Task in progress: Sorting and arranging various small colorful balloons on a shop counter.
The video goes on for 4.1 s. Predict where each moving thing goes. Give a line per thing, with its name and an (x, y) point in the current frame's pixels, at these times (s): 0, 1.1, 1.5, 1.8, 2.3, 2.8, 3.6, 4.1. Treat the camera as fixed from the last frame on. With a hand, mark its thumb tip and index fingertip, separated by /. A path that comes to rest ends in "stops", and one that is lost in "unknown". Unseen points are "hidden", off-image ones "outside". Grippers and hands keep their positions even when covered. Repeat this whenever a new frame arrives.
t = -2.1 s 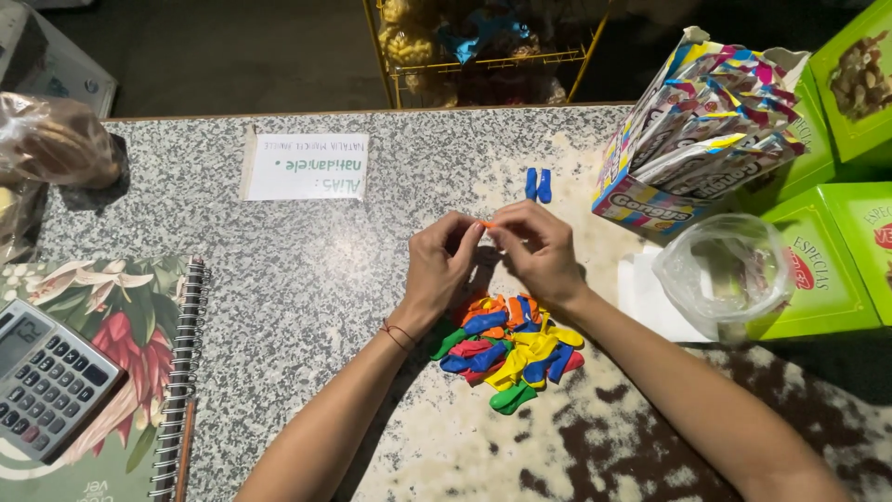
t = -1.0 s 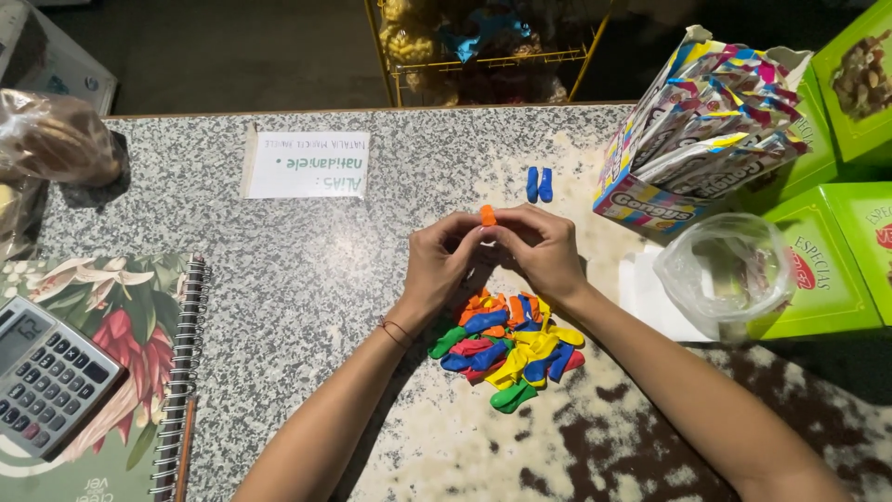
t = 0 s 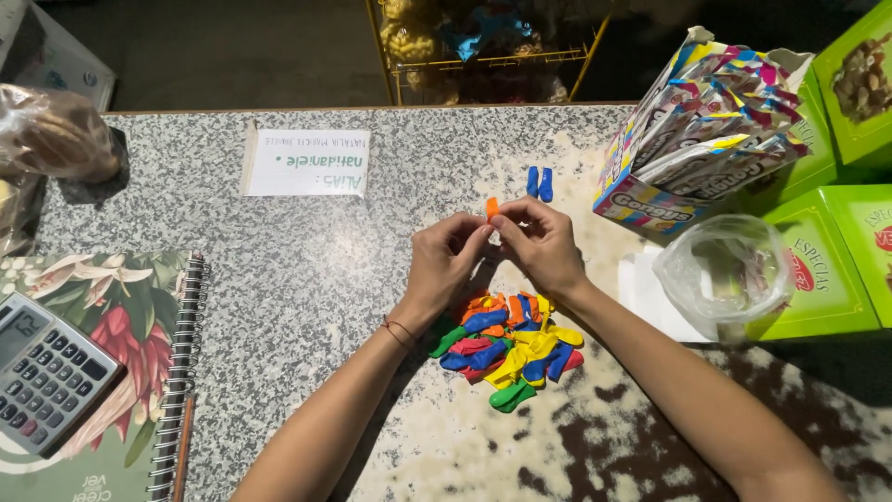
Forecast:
orange balloon: (492, 211) (430, 200) stops
orange balloon: (478, 301) (478, 301) (478, 301) (476, 299) (495, 244) (485, 214) (487, 215) (489, 223)
left hand: (497, 229)/(497, 230) (407, 194)/(435, 194) (415, 196)/(440, 200) (422, 196)/(447, 204) (497, 235)/(501, 235) (486, 228)/(484, 220) (488, 223)/(491, 226) (494, 232)/(488, 229)
right hand: (491, 215)/(493, 214) (431, 201)/(429, 196) (490, 265)/(480, 257) (485, 291)/(481, 281) (501, 245)/(506, 242) (489, 227)/(492, 216) (489, 227)/(487, 226) (492, 230)/(487, 230)

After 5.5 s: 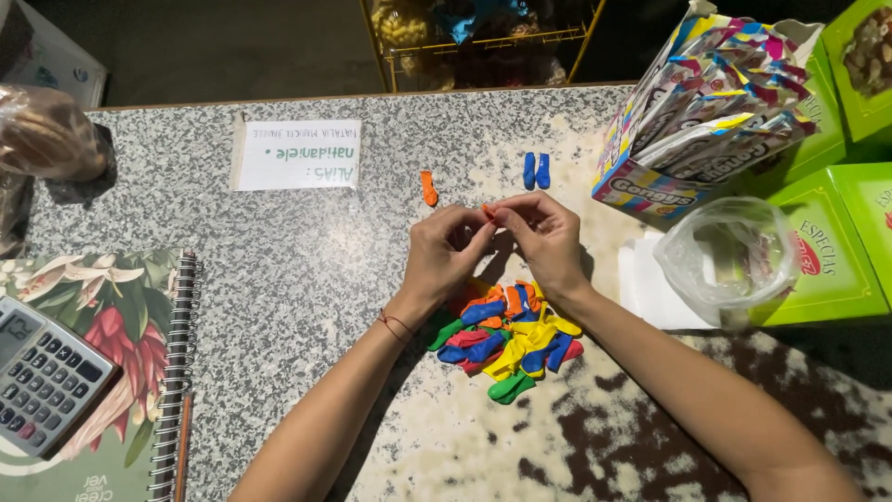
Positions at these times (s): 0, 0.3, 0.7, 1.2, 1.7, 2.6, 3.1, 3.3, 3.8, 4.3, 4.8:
orange balloon: (491, 215) (495, 213) (508, 212) (509, 212) (522, 206) (446, 208) (438, 188) stops
orange balloon: (511, 301) (511, 301) (511, 301) (511, 301) (511, 301) (511, 301) (511, 301) (511, 301) (511, 301) (511, 301) (521, 282)
left hand: (492, 226)/(491, 226) (492, 226)/(489, 227) (505, 237)/(495, 225) (496, 232)/(494, 231) (504, 239)/(495, 242) (380, 192)/(425, 223) (383, 192)/(428, 223) (386, 193)/(429, 224) (410, 195)/(444, 232) (414, 197)/(445, 234) (469, 215)/(477, 243)
right hand: (491, 208)/(493, 201) (482, 232)/(497, 200) (496, 218)/(515, 194) (490, 222)/(509, 198) (529, 177)/(560, 167) (437, 202)/(430, 184) (438, 185)/(433, 169) (467, 222)/(462, 211) (514, 261)/(504, 250) (516, 275)/(513, 268) (516, 276)/(516, 273)

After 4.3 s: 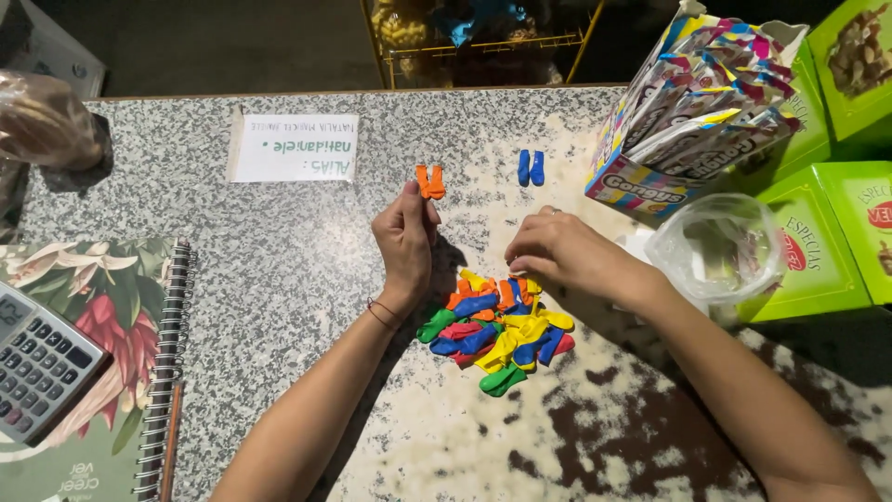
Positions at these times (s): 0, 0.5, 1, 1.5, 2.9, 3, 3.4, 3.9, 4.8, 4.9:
orange balloon: (506, 294) (516, 272) (500, 227) (497, 214) (510, 221) (512, 217) (509, 220) (506, 219) (507, 218) (512, 214)
left hand: (411, 187)/(441, 225) (466, 206)/(473, 235) (509, 239)/(507, 240) (494, 221)/(499, 226) (499, 232)/(496, 231) stops
right hand: (511, 267)/(509, 261) (511, 266)/(511, 263) (495, 223)/(487, 220) (500, 227)/(498, 216) (498, 225)/(500, 214) (507, 220)/(507, 209) (502, 230)/(506, 206) (506, 227)/(509, 208) (510, 220)/(530, 209) (518, 208)/(534, 195)

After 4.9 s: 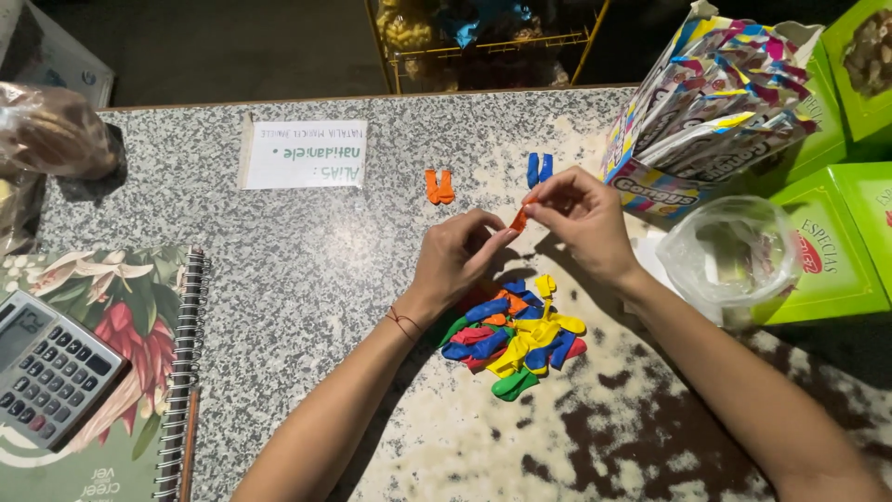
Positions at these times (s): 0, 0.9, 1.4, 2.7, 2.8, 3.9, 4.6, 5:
orange balloon: (520, 219) (435, 191) stops
yellow balloon: (546, 286) (546, 286) (542, 284) (506, 221) (506, 223) (518, 234) (526, 229) (553, 246)
left hand: (510, 238)/(504, 234) (456, 204)/(466, 248) (463, 204)/(469, 257) (510, 231)/(512, 229) (507, 231)/(510, 229) (511, 241)/(512, 232) (513, 249)/(509, 253) (506, 226)/(511, 229)
right hand: (526, 213)/(542, 200) (480, 205)/(475, 188) (547, 288)/(553, 280) (515, 225)/(513, 216) (510, 230)/(509, 217) (513, 237)/(512, 225) (515, 231)/(517, 227) (549, 254)/(541, 235)

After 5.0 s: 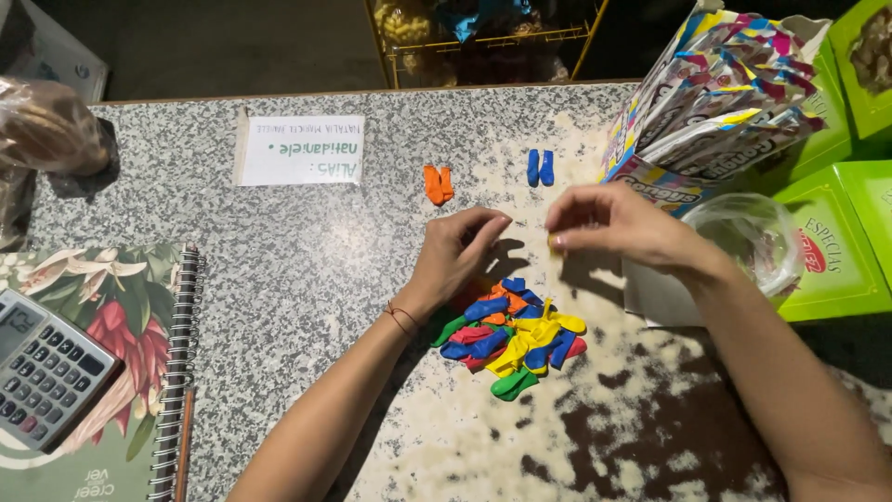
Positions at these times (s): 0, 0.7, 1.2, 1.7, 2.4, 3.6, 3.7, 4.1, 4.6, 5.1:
yellow balloon: (545, 315) (546, 311) (545, 285) (507, 221) (508, 223) (511, 218) (511, 219) (523, 221) (541, 214) (527, 221)
left hand: (507, 223)/(511, 226) (496, 214)/(504, 230) (518, 240)/(517, 246) (515, 237)/(516, 234) (508, 235)/(513, 230) (506, 227)/(512, 226) (510, 230)/(515, 226) (518, 242)/(522, 232) (521, 250)/(518, 250) (521, 245)/(521, 242)
right hand: (550, 251)/(542, 232) (553, 313)/(553, 291) (547, 278)/(546, 272) (509, 221)/(505, 211) (511, 232)/(513, 214) (510, 224)/(514, 223) (509, 226)/(514, 219) (505, 232)/(508, 219) (548, 193)/(551, 191) (519, 235)/(516, 217)

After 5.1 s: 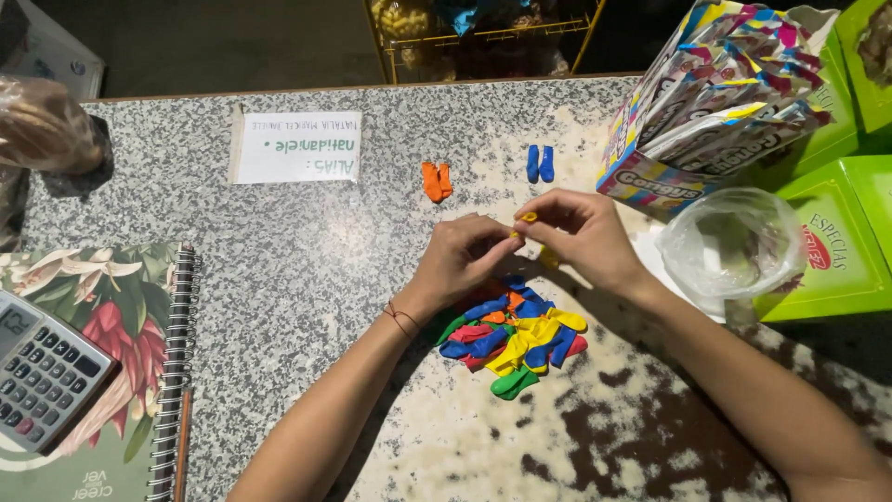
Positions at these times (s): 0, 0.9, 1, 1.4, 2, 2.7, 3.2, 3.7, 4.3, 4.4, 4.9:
yellow balloon: (527, 219) (565, 252) (561, 256) (558, 247) (558, 247) hidden hidden hidden hidden hidden hidden
yellow balloon: (571, 319) (571, 319) (571, 319) (571, 319) (578, 319) (517, 230) (508, 223) (505, 222) (519, 224) (507, 222) (508, 224)
left hand: (521, 243)/(521, 240) (481, 201)/(497, 221) (481, 201)/(498, 223) (482, 203)/(499, 225) (483, 206)/(499, 226) (527, 257)/(525, 247) (518, 238)/(518, 242) (520, 245)/(510, 246) (509, 235)/(500, 248) (513, 235)/(506, 244) (514, 239)/(513, 238)
right hand: (519, 233)/(516, 215) (563, 264)/(549, 239) (557, 260)/(545, 237) (563, 279)/(563, 258) (591, 325)/(599, 323) (522, 243)/(518, 229) (503, 243)/(506, 229) (506, 229)/(512, 229) (530, 210)/(528, 220) (513, 224)/(516, 233) (503, 240)/(505, 224)

